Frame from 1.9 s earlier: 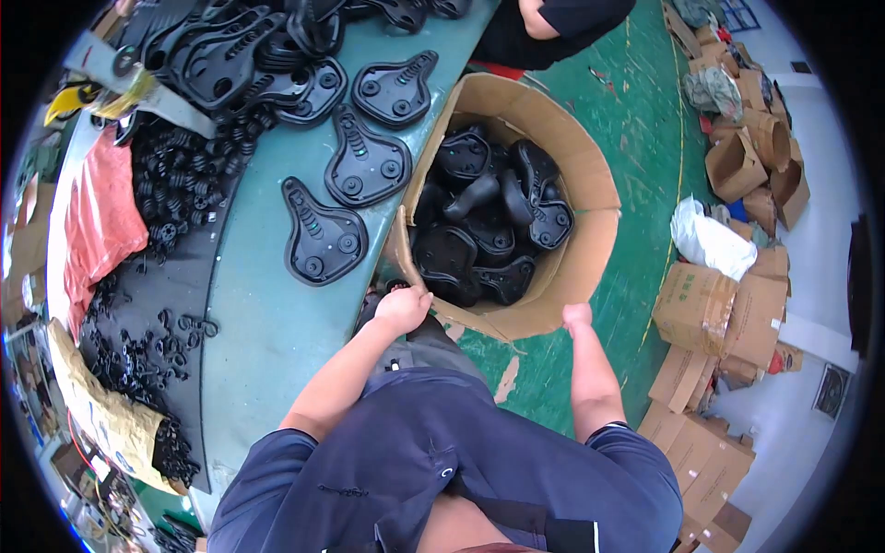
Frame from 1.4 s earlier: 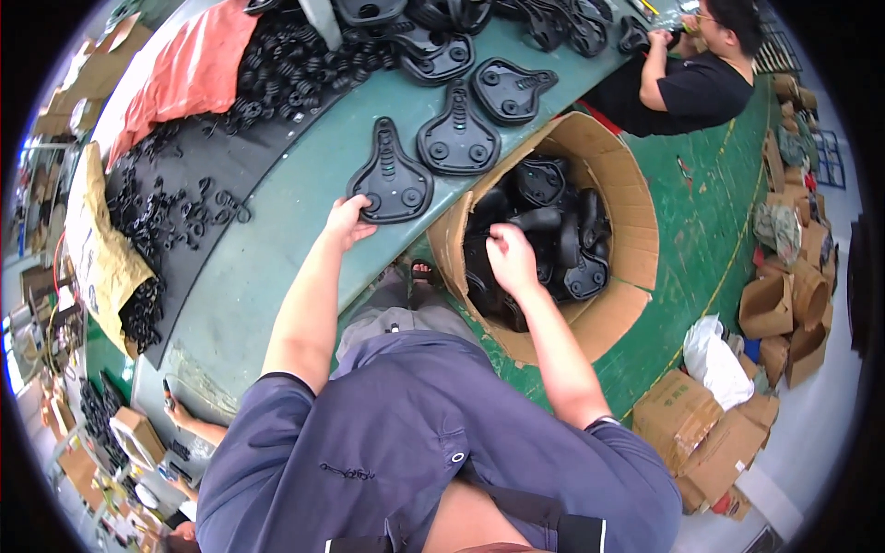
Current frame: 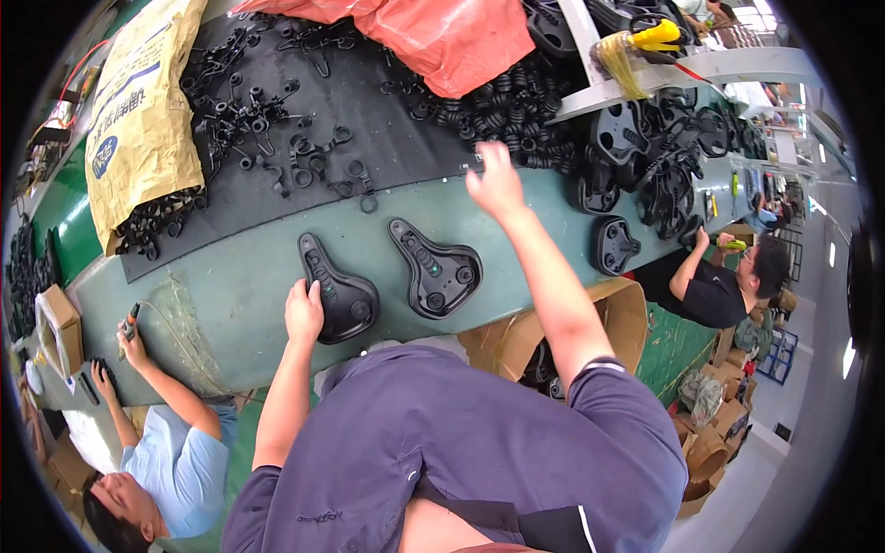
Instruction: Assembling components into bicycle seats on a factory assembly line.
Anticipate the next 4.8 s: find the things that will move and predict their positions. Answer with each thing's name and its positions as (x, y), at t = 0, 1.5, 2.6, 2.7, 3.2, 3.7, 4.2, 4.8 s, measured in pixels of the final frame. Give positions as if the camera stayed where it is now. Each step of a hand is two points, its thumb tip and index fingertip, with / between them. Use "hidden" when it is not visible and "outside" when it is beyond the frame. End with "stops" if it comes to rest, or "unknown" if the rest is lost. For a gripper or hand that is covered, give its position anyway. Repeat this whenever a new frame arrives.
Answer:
black bicycle saddle: (339, 294) (345, 278) (355, 286) stops
black wire saddle rail: hidden hidden hidden hidden (371, 218) (401, 254) (411, 253) (427, 295)
black double-ring bracket: hidden hidden hidden hidden (324, 248) (301, 284) (305, 224) (313, 258)
left hand: (314, 284)/(302, 280) (341, 319)/(333, 304) (294, 261)/(281, 257) (291, 234)/(274, 229) (327, 260)/(310, 251) (310, 298)/(285, 283) (287, 233)/(292, 221) (295, 252)/(303, 241)
right hand: (470, 173)/(478, 147) (376, 309)/(373, 292) (291, 154)/(297, 126) (310, 166)/(317, 142) (420, 231)/(386, 187) (426, 253)/(440, 227) (414, 263)/(448, 226) (434, 275)/(426, 270)

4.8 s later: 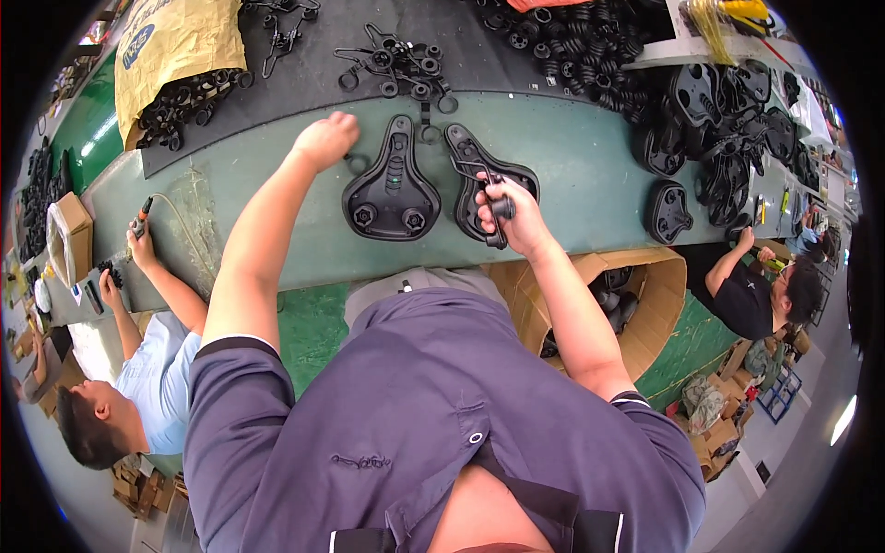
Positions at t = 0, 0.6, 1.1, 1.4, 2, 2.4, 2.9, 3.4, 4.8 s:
black bicycle saddle: (393, 189) (392, 187) (390, 173) (396, 164) (235, 208) (132, 266) stops
black bicycle saddle: (491, 189) (491, 189) (491, 189) (491, 189) (422, 213) (365, 205) (382, 180) (383, 171) (381, 170)
black wire saddle rail: (488, 194) (385, 185) (383, 171) (395, 163) (225, 204) (181, 189) (181, 189) (181, 189) hidden
left hand: (335, 148)/(347, 138) (366, 229)/(368, 200) (393, 179)/(376, 161) (389, 152)/(376, 150) (233, 248)/(241, 246) (350, 181)/(329, 173) (367, 156)/(348, 145) (365, 182)/(356, 172) (358, 215)/(358, 199)
right hand: (490, 186)/(481, 181) (380, 178)/(409, 156) (386, 188)/(407, 155) (386, 171)/(408, 138) (442, 217)/(449, 205) (499, 48)/(527, 30) (492, 50)/(512, 36) (498, 55)/(506, 41) (415, 205)/(402, 191)

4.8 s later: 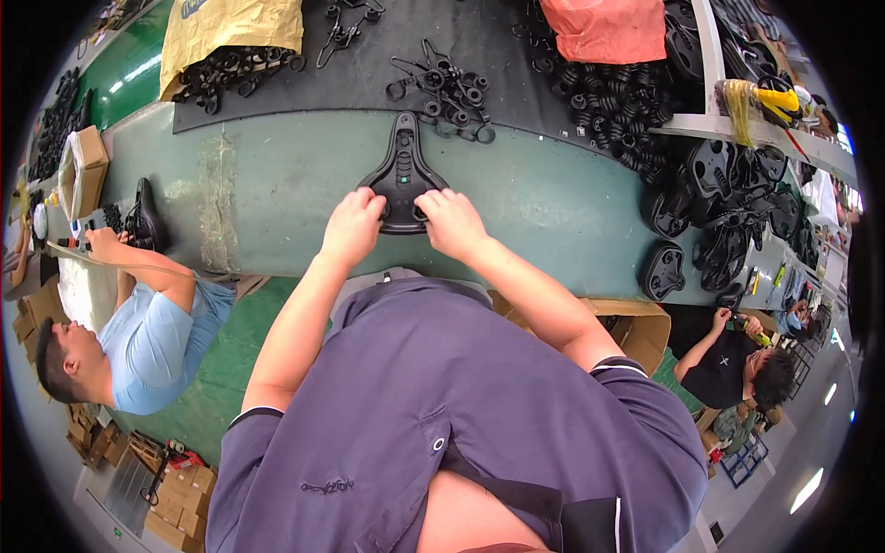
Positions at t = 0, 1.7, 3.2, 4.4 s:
black bicycle saddle: (404, 182) (402, 190) (412, 185) (372, 191)
black wire saddle rail: hidden (519, 121) (435, 166) (384, 192)
black double-ring bracket: hidden (336, 175) hidden (374, 115)
left hand: (375, 221)/(379, 206) (337, 193)/(313, 176) (381, 226)/(390, 200) (355, 201)/(353, 199)
right hand: (430, 223)/(422, 207) (538, 138)/(527, 140) (430, 136)/(430, 164) (604, 200)/(617, 201)

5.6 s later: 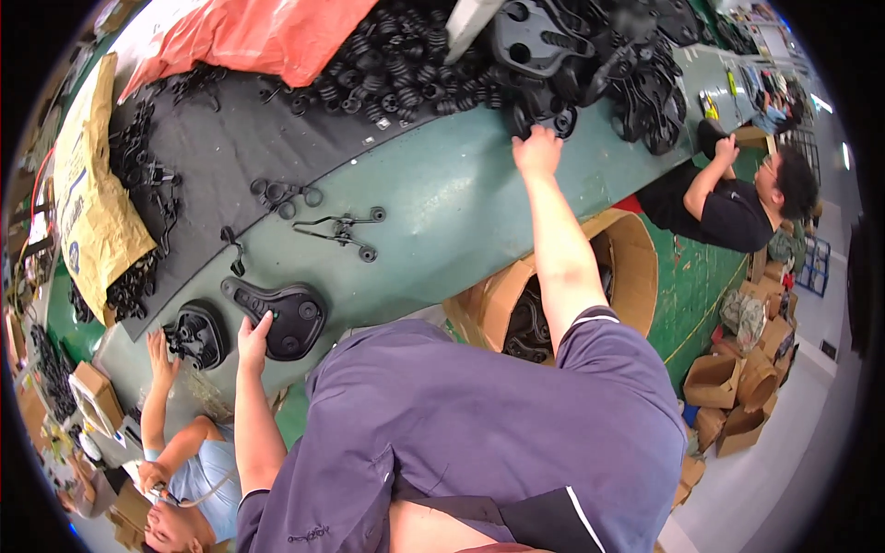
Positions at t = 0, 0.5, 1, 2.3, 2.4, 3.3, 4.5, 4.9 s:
black bicycle saddle: (283, 317) (281, 295) (280, 299) (278, 292) (282, 288) (289, 292) (263, 301) (245, 297)
black bicycle saddle: (539, 113) (451, 203) (420, 215) stops
black wire saddle rail: (343, 232) (343, 232) (343, 232) (343, 232) (343, 232) (318, 239) (242, 320) (228, 311)
black double-ring bracket: (232, 250) (232, 250) (232, 250) (232, 250) (232, 250) (242, 281) hidden hidden
left hand: (266, 312)/(263, 306) (258, 280)/(244, 268) (278, 212)/(289, 198) (279, 333)/(272, 322) (289, 337)/(281, 326) (243, 300)/(233, 300) (292, 329)/(274, 314) (266, 294)/(255, 289)
right hand: (517, 139)/(532, 130) (432, 249)/(436, 247) (363, 105)/(385, 58) (303, 316)/(299, 305) (307, 318)/(308, 310) (321, 207)/(318, 200) (262, 308)/(264, 265) (269, 304)/(260, 265)

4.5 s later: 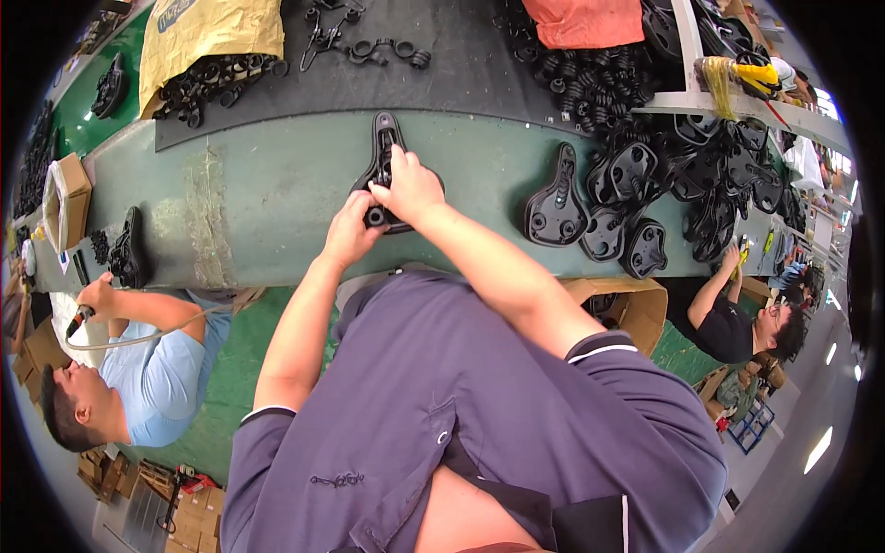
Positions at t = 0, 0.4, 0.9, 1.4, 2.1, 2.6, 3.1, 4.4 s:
black bicycle saddle: (391, 182) (388, 169) (393, 191) (204, 173) stops
black bicycle saddle: (556, 205) (556, 205) (556, 205) (426, 199) (404, 185) (406, 178) (409, 178) (401, 182)
black wire saddle rail: (389, 184) (388, 170) (390, 191) (193, 174) stops
left hand: (384, 228)/(376, 202) (381, 178)/(367, 168) (362, 201)/(354, 189) (282, 197)/(279, 199) (387, 168)/(372, 153) (387, 189)/(377, 167) (423, 185)/(416, 160) (381, 89)/(360, 88)
right hand: (370, 189)/(398, 151) (381, 190)/(399, 148) (520, 169)/(537, 155) (481, 187)/(483, 169) (550, 104)/(565, 100) (545, 90)/(576, 80) (484, 156)/(488, 131) (532, 87)/(548, 74)

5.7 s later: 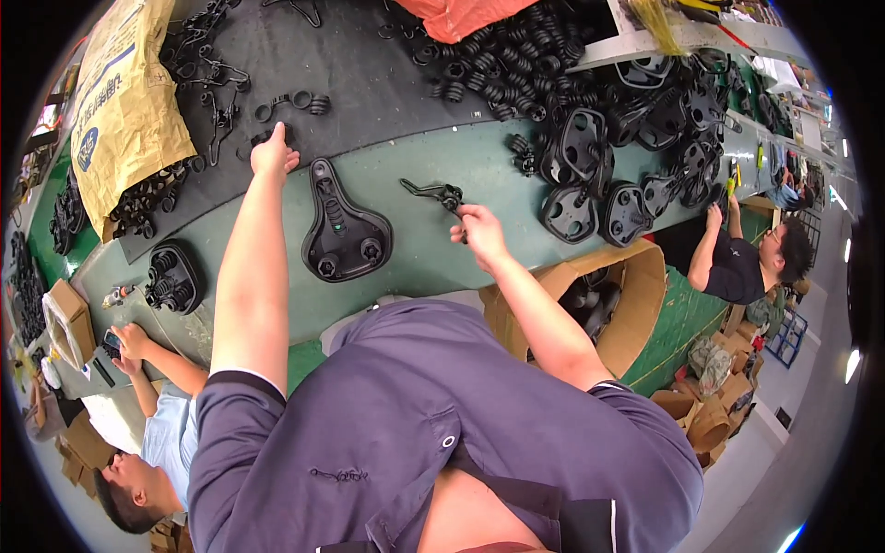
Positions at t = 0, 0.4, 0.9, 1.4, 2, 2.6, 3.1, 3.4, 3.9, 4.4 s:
black bicycle saddle: (344, 232) (344, 232) (343, 231) (344, 233) (337, 227) (328, 257) (236, 245) stops
black bicycle saddle: (626, 213) (626, 213) (626, 213) (626, 213) (626, 213) (626, 213) (630, 219) (621, 229) (393, 246) (393, 246)
black wire saddle rail: (444, 198) (431, 213) (355, 213) (324, 245) (330, 228) (322, 261) (228, 246) stops
black double-ring bracket: (263, 140) (303, 204) (331, 266) hidden hidden hidden hidden hidden hidden hidden
black coil spring: hidden (379, 172) (379, 172) (379, 172) (379, 172) (379, 172) (379, 172) (379, 172) (346, 183) (364, 276)
black coil spring: hidden hidden (514, 179) (514, 179) (514, 179) (514, 179) (514, 179) (514, 179) (519, 179) (426, 256)
left hand: (280, 121)/(284, 142) (303, 213)/(296, 194) (333, 278)/(328, 251) (342, 277)/(333, 253) (329, 226)/(314, 220) (304, 275)/(302, 268) (315, 249)/(305, 245) (367, 207)/(363, 174) (344, 192)/(341, 179) (361, 285)/(358, 266)
right hand: (460, 215)/(456, 209) (430, 236)/(430, 197) (347, 172)/(353, 196) (326, 222)/(340, 196) (328, 236)/(338, 199) (482, 223)/(481, 226) (610, 227)/(607, 222) (594, 248)/(600, 239) (496, 196)/(507, 178) (426, 267)/(424, 242)

